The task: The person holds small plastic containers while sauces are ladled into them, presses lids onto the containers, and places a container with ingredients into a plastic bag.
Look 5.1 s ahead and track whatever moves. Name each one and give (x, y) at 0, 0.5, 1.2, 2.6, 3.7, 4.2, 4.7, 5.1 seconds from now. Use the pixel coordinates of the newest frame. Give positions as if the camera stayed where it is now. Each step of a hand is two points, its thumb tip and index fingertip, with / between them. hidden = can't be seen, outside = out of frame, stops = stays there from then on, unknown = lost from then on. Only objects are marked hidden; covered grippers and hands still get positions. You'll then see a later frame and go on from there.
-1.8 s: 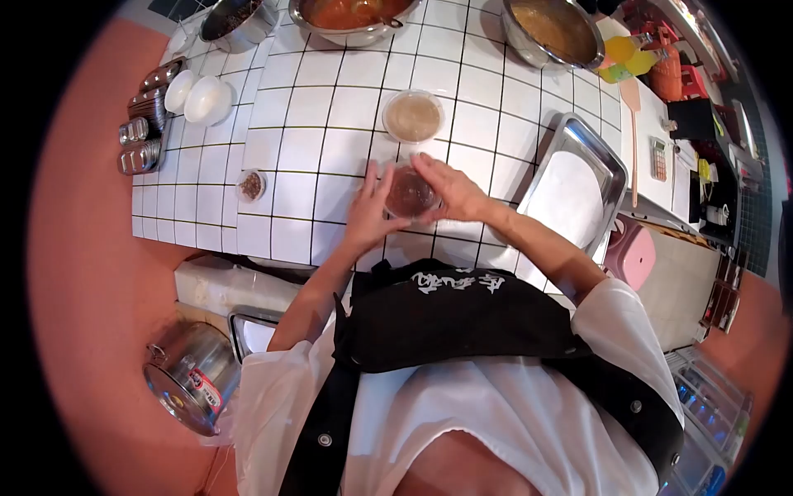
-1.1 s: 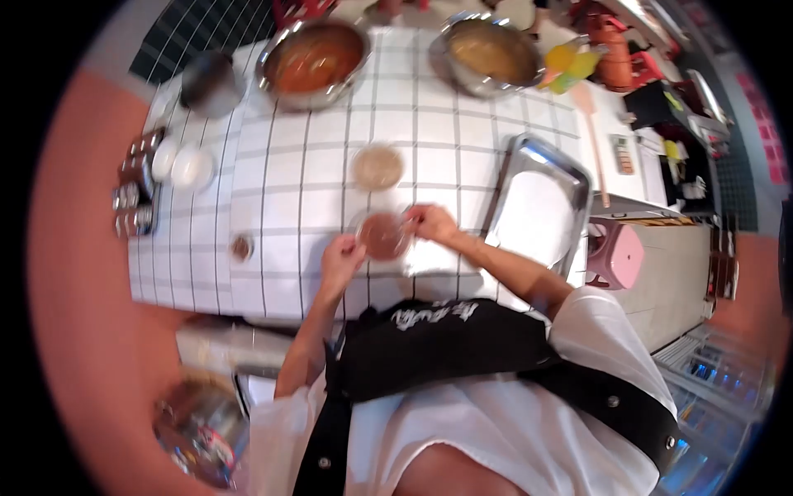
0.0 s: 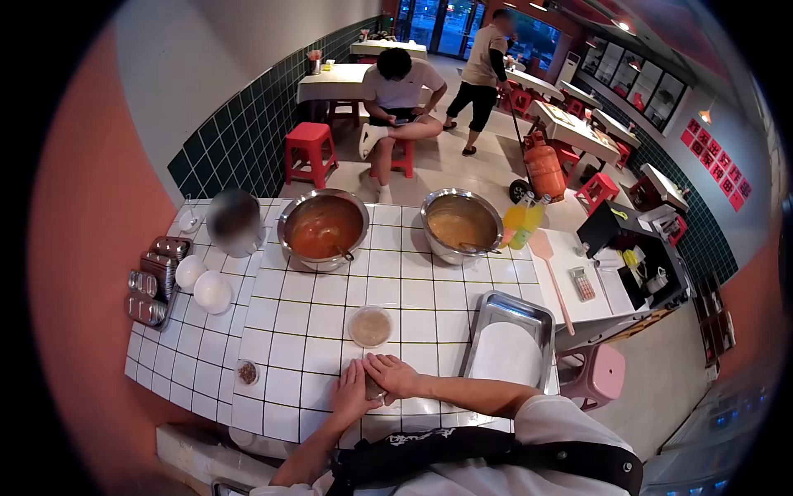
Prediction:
lidded plastic container of red sauce: (373, 384) (375, 386) (376, 385) (377, 377) (373, 326) (377, 384) stops
small plastic cup of dark seasoning: (247, 372) (247, 372) (247, 372) (247, 372) (247, 372) (247, 372) (250, 367) (331, 379)
left hand: (380, 405)/(358, 361) (380, 405)/(357, 363) (379, 405)/(358, 363) (361, 384)/(352, 383) (359, 331)/(355, 325) (360, 390)/(354, 379) (264, 375)/(237, 352) (345, 389)/(330, 357)
right hand: (392, 402)/(364, 361) (392, 404)/(368, 363) (395, 402)/(374, 361) (396, 369)/(396, 367) (387, 312)/(383, 310) (394, 373)/(390, 368) (396, 378)/(397, 373) (407, 368)/(404, 368)

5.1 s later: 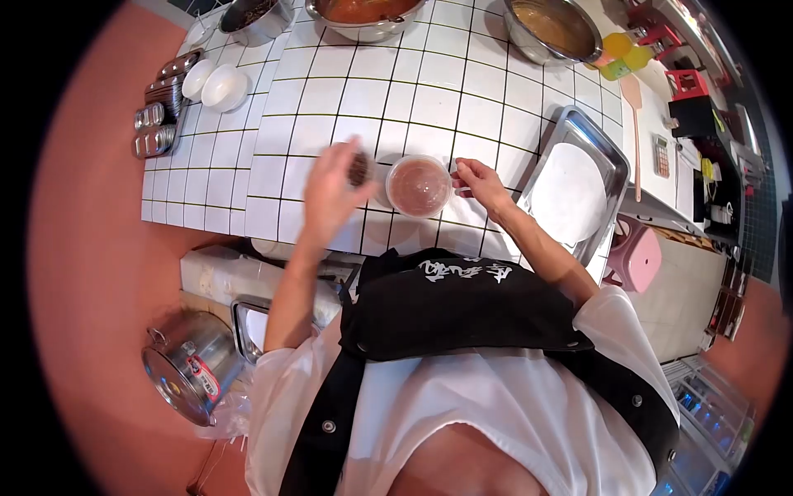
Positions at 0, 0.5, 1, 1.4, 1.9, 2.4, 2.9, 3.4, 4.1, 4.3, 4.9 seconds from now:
lidded plastic container of red sauce: (418, 186) (432, 182) (422, 180) (423, 178) (396, 291) (387, 436) outside outside outside outside outside
small plastic cup of dark seasoning: (358, 169) (429, 188) (427, 182) (428, 176) (398, 291) (387, 438) outside outside outside outside outside
left hand: (374, 183)/(358, 138) (433, 220)/(428, 153) (424, 205)/(384, 163) (422, 201)/(417, 170) (402, 325)/(380, 298) (396, 459)/(383, 439) outside outside outside outside outside
right hand: (460, 165)/(454, 164) (448, 177)/(448, 166) (448, 177)/(449, 157) (443, 168)/(442, 153) (403, 278)/(393, 257) (380, 437)/(369, 425) outside outside outside outside outside

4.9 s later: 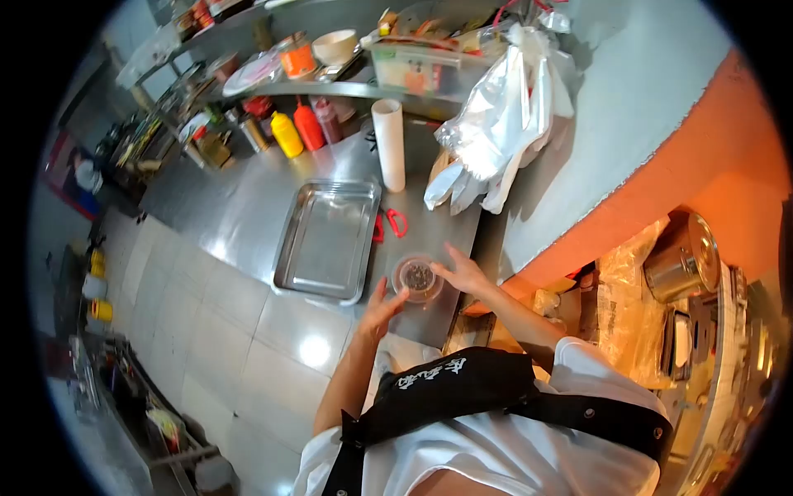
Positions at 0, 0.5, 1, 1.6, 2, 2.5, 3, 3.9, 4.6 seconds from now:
empty stainless steel tray: (326, 239) (326, 240) (292, 222) stops
clear plastic bag: hidden (457, 142) (435, 143) (359, 203) (362, 241) (346, 266) (350, 237) (350, 256) (337, 267)
left hand: (405, 290)/(385, 281) (310, 283)/(308, 290) (259, 258)/(258, 262) (345, 220)/(360, 213) (333, 222)/(348, 211) (345, 255)/(344, 257) (285, 281)/(283, 269) (325, 272)/(331, 252) (315, 267)/(306, 242)
right hand: (434, 268)/(447, 240) (466, 117)/(463, 111) (464, 130)/(459, 121) (358, 275)/(345, 254) (393, 222)/(384, 220) (350, 267)/(364, 258) (405, 191)/(404, 199) (368, 221)/(358, 201) (347, 272)/(341, 265)

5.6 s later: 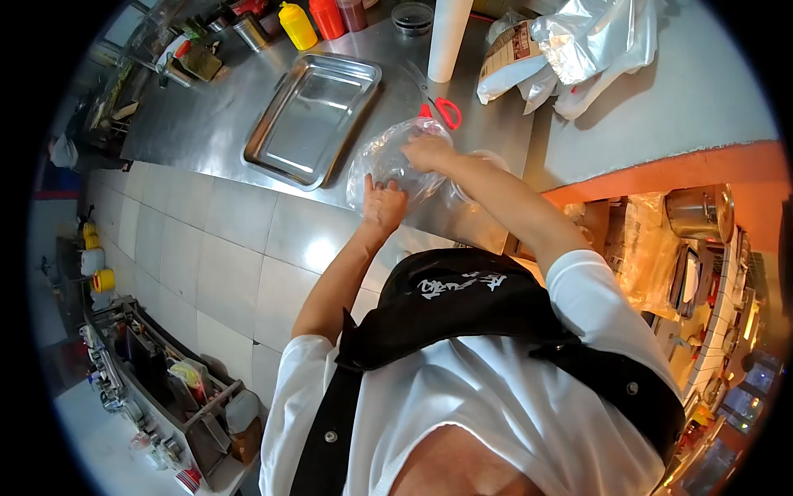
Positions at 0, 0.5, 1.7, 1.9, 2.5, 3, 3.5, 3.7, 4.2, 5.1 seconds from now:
lidded plastic container of red sauce: (484, 166) (484, 178) (400, 164) (389, 164) (407, 171) stops
small plastic cup of dark seasoning: (488, 176) (489, 176) (402, 159) (390, 161) (401, 164) stops
clear plastic bag: (394, 164) (400, 174) (400, 174) (400, 174) (394, 177) (396, 177) (390, 174) (391, 170) (416, 170) (405, 164)
left hand: (396, 204)/(399, 196) (478, 191)/(447, 179) (397, 172)/(362, 168) (387, 170)/(359, 170) (371, 206)/(366, 194) (354, 196)/(359, 183) (327, 196)/(333, 188) (338, 188)/(343, 162) (407, 175)/(415, 147) (374, 203)/(372, 165)
right hand: (416, 162)/(408, 153) (490, 166)/(492, 148) (403, 141)/(404, 137) (391, 143)/(398, 139) (430, 161)/(426, 153) (423, 144)/(425, 141) (423, 114)/(422, 119) (422, 113)/(422, 109) (427, 138)/(430, 134) (444, 135)/(436, 131)

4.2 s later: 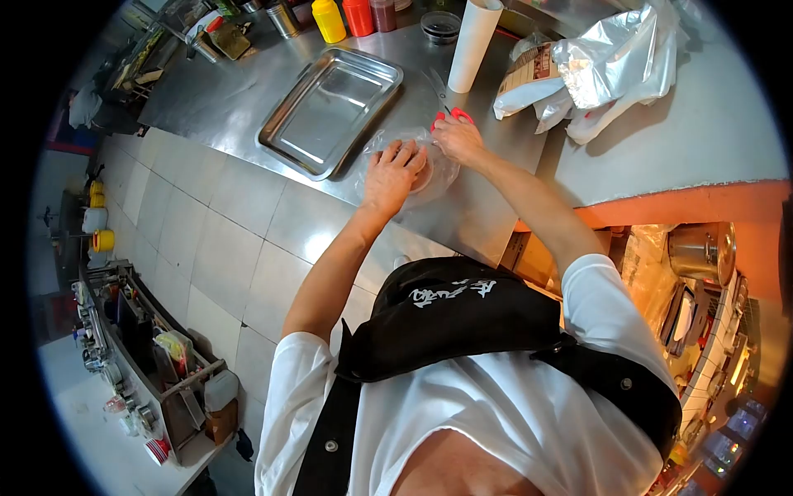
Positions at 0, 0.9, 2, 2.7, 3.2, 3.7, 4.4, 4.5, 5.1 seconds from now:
clear plastic bag: (423, 174) (413, 166) (415, 173) (438, 187) (452, 183) (431, 182) (437, 187) (439, 187) (435, 182)
left hand: (414, 177)/(425, 151) (378, 201)/(381, 164) (397, 145)/(403, 132) (439, 141)/(441, 145) (441, 151)/(438, 153) (395, 206)/(388, 214) (435, 173)/(431, 164) (435, 175)/(433, 167) (422, 178)/(401, 165)
right hand: (439, 145)/(442, 142) (456, 144)/(448, 139) (449, 136)/(437, 126) (452, 152)/(447, 140) (441, 150)/(438, 154) (460, 146)/(460, 150) (432, 164)/(428, 161) (429, 166)/(424, 157) (438, 178)/(434, 171)

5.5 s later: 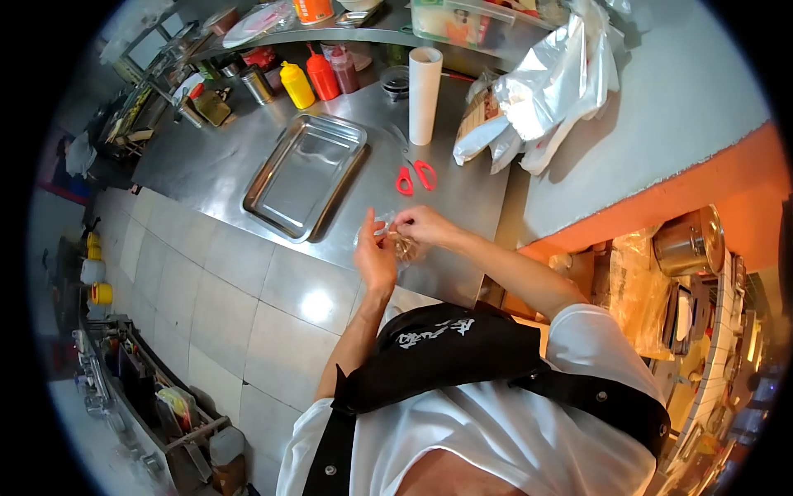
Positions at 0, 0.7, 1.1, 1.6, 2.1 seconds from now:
lidded plastic container of red sauce: (404, 246) (387, 243) (450, 196) (456, 212) hidden
small plastic cup of dark seasoning: (403, 246) (400, 234) (465, 187) (472, 194) hidden
clear plastic bag: (401, 242) (391, 237) (460, 191) (469, 198) hidden
left hand: (388, 239)/(371, 212) (343, 263)/(335, 254) (335, 316)/(330, 310) (294, 335)/(292, 328) (241, 391)/(240, 386)
right hand: (399, 231)/(395, 225) (409, 224)/(410, 214) (473, 179)/(475, 171) (477, 184)/(484, 171) (281, 272)/(256, 260)

